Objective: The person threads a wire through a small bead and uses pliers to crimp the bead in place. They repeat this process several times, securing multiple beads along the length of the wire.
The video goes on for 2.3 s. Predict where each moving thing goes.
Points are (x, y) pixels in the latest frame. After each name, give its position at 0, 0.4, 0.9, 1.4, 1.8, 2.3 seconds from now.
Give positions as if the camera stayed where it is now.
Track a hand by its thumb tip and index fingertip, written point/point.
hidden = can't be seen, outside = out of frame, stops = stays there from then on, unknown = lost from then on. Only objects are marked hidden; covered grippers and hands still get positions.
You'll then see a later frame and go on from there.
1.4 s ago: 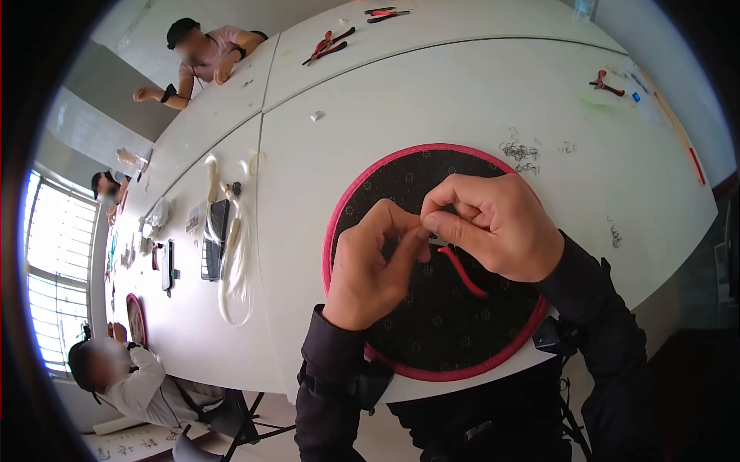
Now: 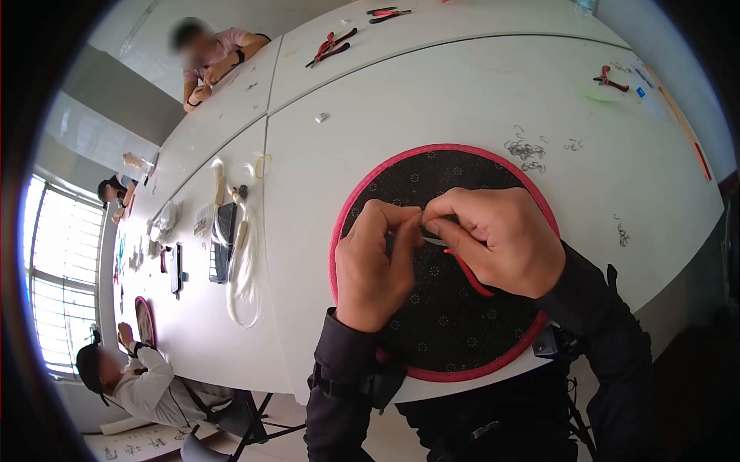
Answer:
thin wire with small bead: (422, 214) (423, 207) (422, 208) (436, 230) (442, 231) (442, 228)
left hand: (413, 217)/(409, 219) (411, 210)/(415, 216) (414, 215)/(411, 218) (438, 240)/(430, 238) (447, 246)/(440, 241) (445, 235)/(441, 238)
right hand: (436, 225)/(440, 226) (447, 222)/(448, 223) (450, 230)/(445, 221) (443, 222)/(448, 219) (443, 215)/(444, 225) (447, 214)/(478, 223)

